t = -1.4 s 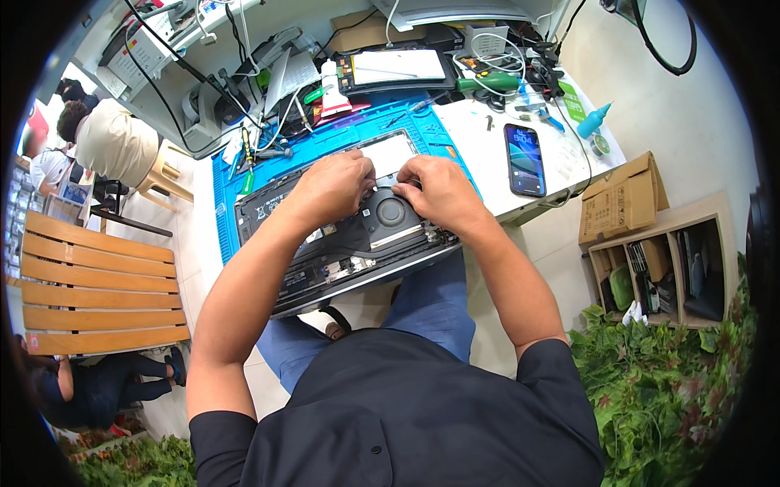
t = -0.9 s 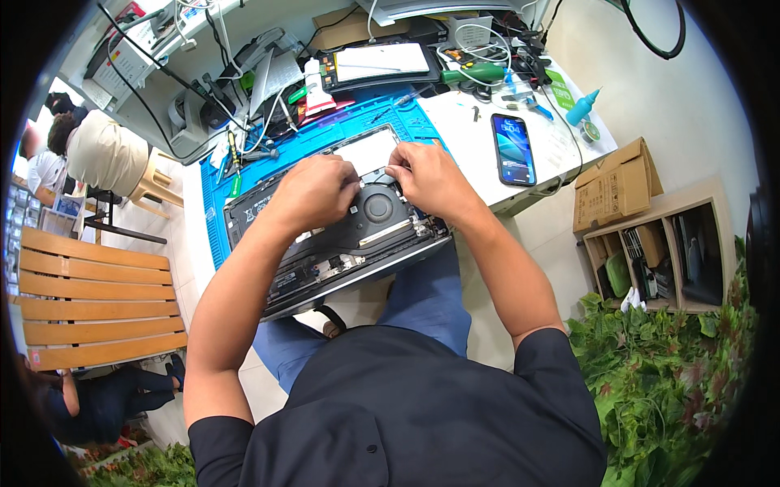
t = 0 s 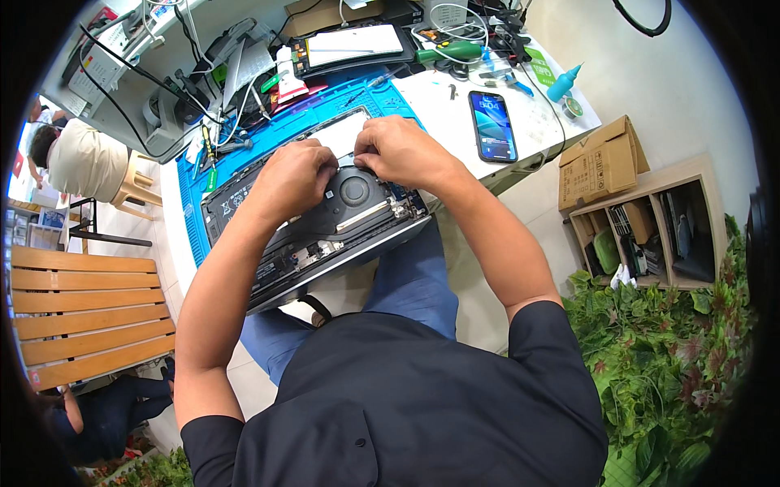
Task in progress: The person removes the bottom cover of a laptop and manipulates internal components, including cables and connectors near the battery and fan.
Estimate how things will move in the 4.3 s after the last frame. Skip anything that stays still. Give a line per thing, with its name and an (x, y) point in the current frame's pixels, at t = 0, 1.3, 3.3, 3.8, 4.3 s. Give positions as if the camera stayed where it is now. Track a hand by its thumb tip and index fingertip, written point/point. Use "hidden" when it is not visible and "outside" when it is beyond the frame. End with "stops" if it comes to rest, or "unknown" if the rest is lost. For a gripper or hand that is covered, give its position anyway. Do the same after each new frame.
thin cable with white tape: (345, 157) (354, 150) (330, 171) stops
left hand: (324, 171)/(328, 166) (344, 166)/(338, 162) (233, 250)/(230, 253) (215, 291)/(213, 294) (267, 332)/(256, 311)
right hand: (359, 161)/(363, 153) (378, 143)/(377, 128) (399, 119)/(376, 128) (374, 162)/(375, 137) (385, 165)/(384, 138)

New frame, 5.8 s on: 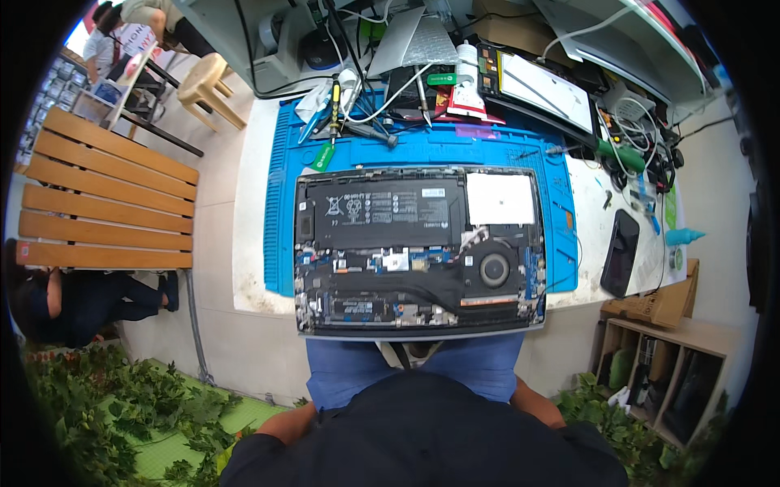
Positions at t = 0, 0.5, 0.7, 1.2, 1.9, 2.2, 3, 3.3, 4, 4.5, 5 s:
left hand: (341, 374)/(351, 379) (327, 349)/(340, 355) (290, 339)/(299, 345) (315, 360)/(322, 331) (431, 310)/(430, 282) (446, 257)/(448, 237) (445, 234)/(446, 223) (446, 233)/(449, 223) (451, 238)/(452, 227) (362, 274)/(361, 261) (314, 413)/(316, 386)
right hand: (480, 351)/(479, 366) (508, 337)/(506, 349) (536, 339)/(541, 343) (553, 258)/(558, 252) (495, 225)/(500, 221) (500, 229)/(502, 226) (504, 232)/(508, 230) (507, 231)/(510, 230) (539, 230)/(541, 226) (583, 261)/(592, 246) (599, 290)/(598, 286)

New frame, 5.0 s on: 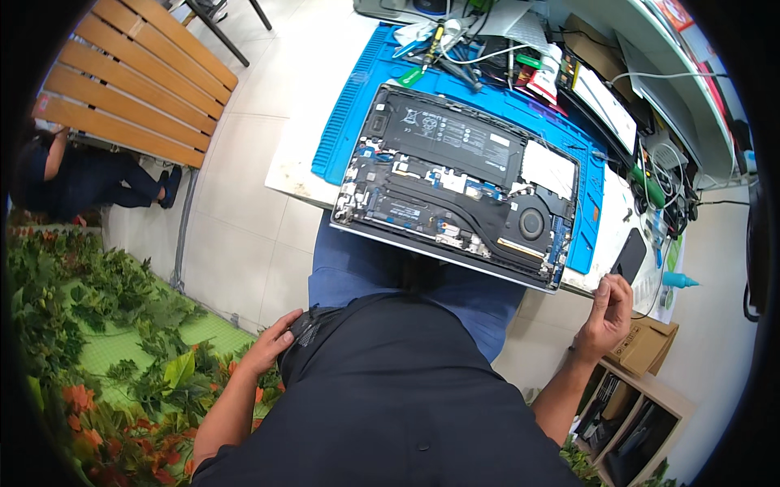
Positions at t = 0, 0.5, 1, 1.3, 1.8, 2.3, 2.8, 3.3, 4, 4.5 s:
left hand: (293, 334)/(300, 310) (303, 338)/(304, 310) (296, 327)/(299, 304) (286, 264)/(292, 238) (337, 229)/(336, 202) (350, 197)/(350, 182) (351, 176)/(349, 173) (344, 176)/(345, 176) (359, 194)/(352, 190) (356, 185)/(350, 181)
right hand: (604, 286)/(603, 282) (608, 269)/(607, 265) (600, 270)/(601, 266) (578, 265)/(584, 257) (559, 288)/(567, 279) (508, 259)/(517, 245) (388, 189)/(387, 184) (385, 188)/(388, 188) (411, 214)/(405, 203) (405, 257)/(401, 247)

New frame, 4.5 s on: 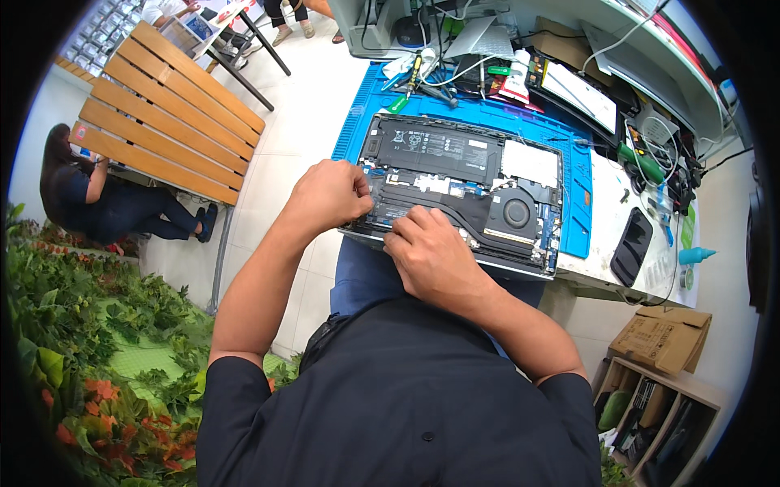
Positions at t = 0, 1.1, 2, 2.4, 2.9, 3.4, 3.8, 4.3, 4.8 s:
left hand: (361, 200)/(357, 198) (345, 150)/(349, 143) (351, 151)/(360, 146) (327, 149)/(344, 146) (320, 158)/(338, 150) (351, 201)/(351, 191) (355, 208)/(358, 196) (348, 215)/(360, 205) (366, 205)/(358, 201)
right hand: (405, 257)/(401, 248) (398, 229)/(394, 220) (389, 216)/(385, 201) (388, 207)/(379, 197) (378, 196)/(380, 194) (379, 193)/(383, 191) (379, 191)/(384, 192) (379, 190)/(384, 191) (377, 190)/(382, 183)

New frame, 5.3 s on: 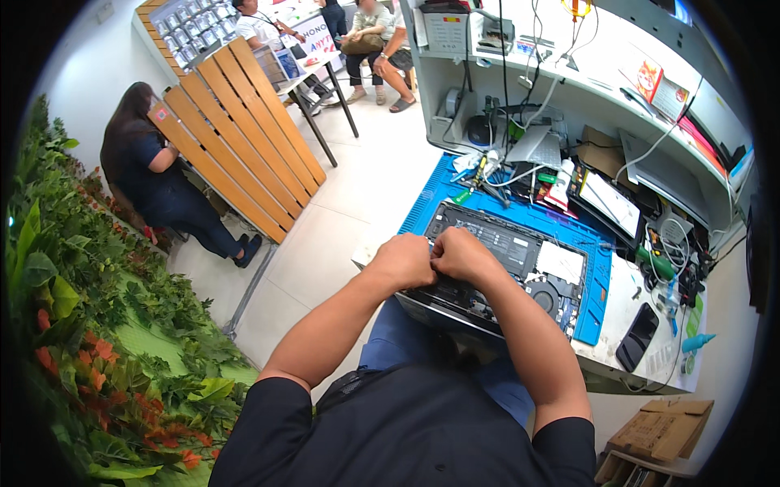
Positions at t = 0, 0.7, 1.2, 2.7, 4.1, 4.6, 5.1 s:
left hand: (426, 275)/(413, 269) (427, 272)/(413, 267) (430, 273)/(414, 264) (405, 246)/(407, 236) (401, 246)/(402, 230) (398, 245)/(396, 229) (404, 241)/(403, 226)
right hand: (435, 262)/(436, 259) (435, 261)/(438, 256) (437, 261)/(439, 256) (430, 266)/(438, 261) (434, 270)/(416, 268) (435, 267)/(419, 265) (433, 266)/(418, 261)

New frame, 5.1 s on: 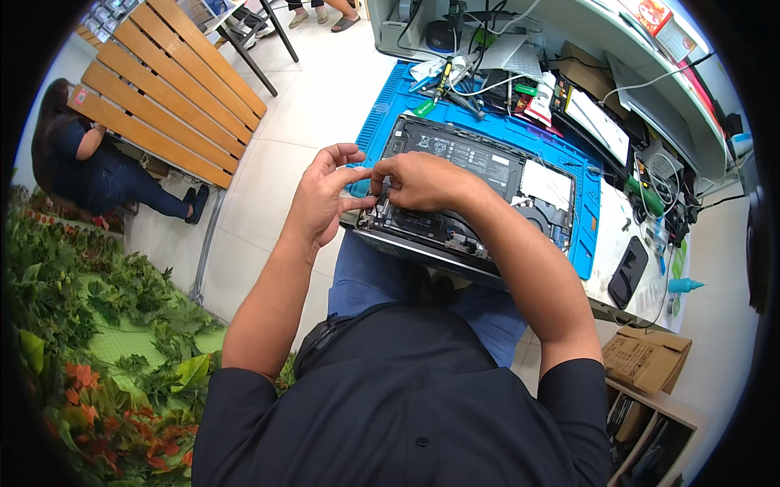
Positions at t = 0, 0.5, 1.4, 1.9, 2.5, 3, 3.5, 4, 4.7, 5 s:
left hand: (359, 167)/(357, 149) (365, 176)/(357, 152) (374, 207)/(371, 198) (370, 203)/(363, 204) (371, 200)/(367, 206) (370, 216)/(366, 206) (374, 203)/(360, 209) (374, 205)/(362, 210) (380, 197)/(370, 208) (360, 190)/(351, 202)
right hand: (398, 192)/(379, 188) (397, 195)/(379, 193) (396, 194)/(383, 194) (395, 193)/(384, 191) (395, 191)/(386, 189) (395, 195)/(372, 193) (396, 197)/(376, 192) (393, 196)/(379, 192) (391, 199)/(384, 192) (374, 197)/(369, 190)

